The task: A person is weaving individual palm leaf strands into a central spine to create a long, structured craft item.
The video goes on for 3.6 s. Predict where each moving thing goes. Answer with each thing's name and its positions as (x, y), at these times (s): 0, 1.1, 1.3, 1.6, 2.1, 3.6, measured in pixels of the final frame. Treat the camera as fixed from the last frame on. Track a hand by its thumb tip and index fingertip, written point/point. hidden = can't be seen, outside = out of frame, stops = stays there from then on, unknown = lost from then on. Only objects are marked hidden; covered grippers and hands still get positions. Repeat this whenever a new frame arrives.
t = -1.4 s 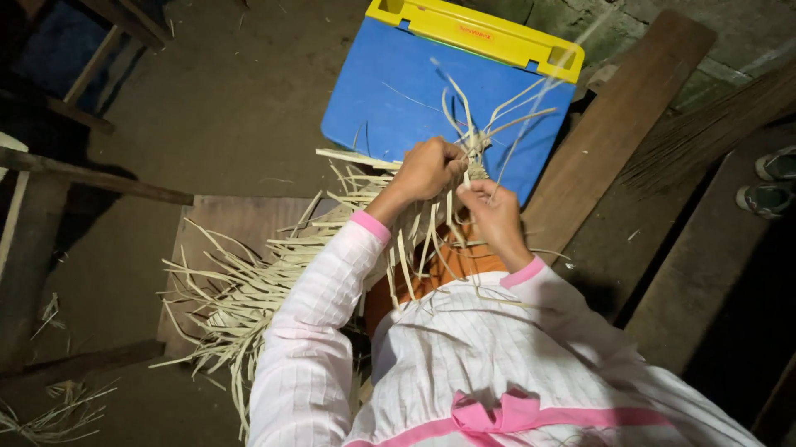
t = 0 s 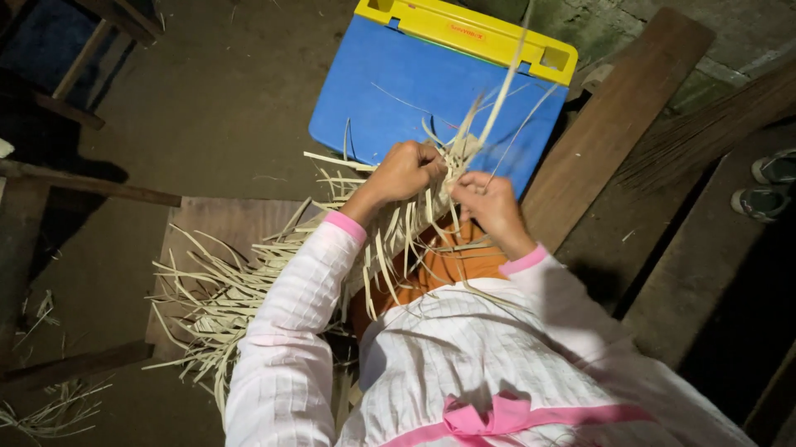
long palm leaf strand: (516, 134) (531, 151) (534, 143) (546, 132) (511, 133) (509, 126)
left hand: (440, 167)/(438, 176) (448, 172)/(444, 180) (450, 174)/(444, 180) (451, 179)/(441, 181) (453, 172)/(442, 182) (453, 170)/(439, 173)
right hand: (451, 184)/(454, 180) (457, 184)/(457, 182) (465, 178)/(461, 176) (482, 140)/(486, 137) (464, 164)/(467, 155) (453, 182)/(456, 173)

